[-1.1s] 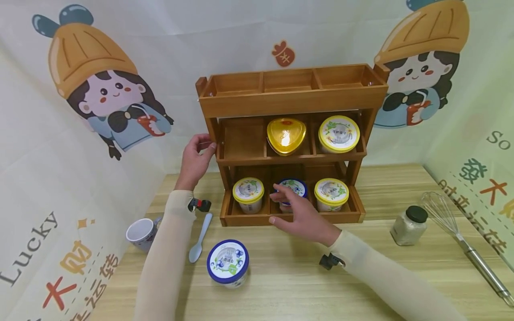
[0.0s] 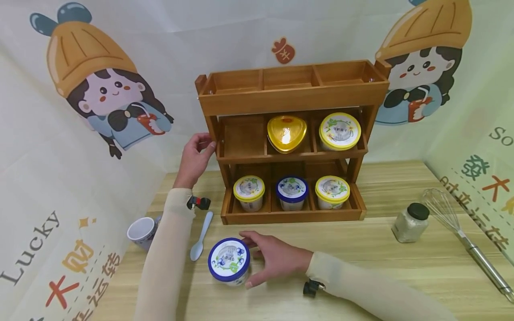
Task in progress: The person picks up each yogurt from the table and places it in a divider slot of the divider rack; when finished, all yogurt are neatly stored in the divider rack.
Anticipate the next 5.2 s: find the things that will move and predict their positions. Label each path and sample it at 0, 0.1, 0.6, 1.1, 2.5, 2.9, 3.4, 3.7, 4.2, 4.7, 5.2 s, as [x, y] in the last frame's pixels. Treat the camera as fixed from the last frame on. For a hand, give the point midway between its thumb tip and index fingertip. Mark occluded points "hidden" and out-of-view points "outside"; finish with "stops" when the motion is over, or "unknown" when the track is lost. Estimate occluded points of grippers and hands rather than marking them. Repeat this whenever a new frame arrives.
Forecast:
yogurt cup with blue-rimmed lid: [229, 261] [229, 261] [226, 264] [227, 264] [237, 198] [238, 170] [237, 144] [232, 140] stops
right hand: [237, 249] [235, 251] [230, 253] [228, 253] [237, 195] [238, 171] [237, 147] [232, 143] stops

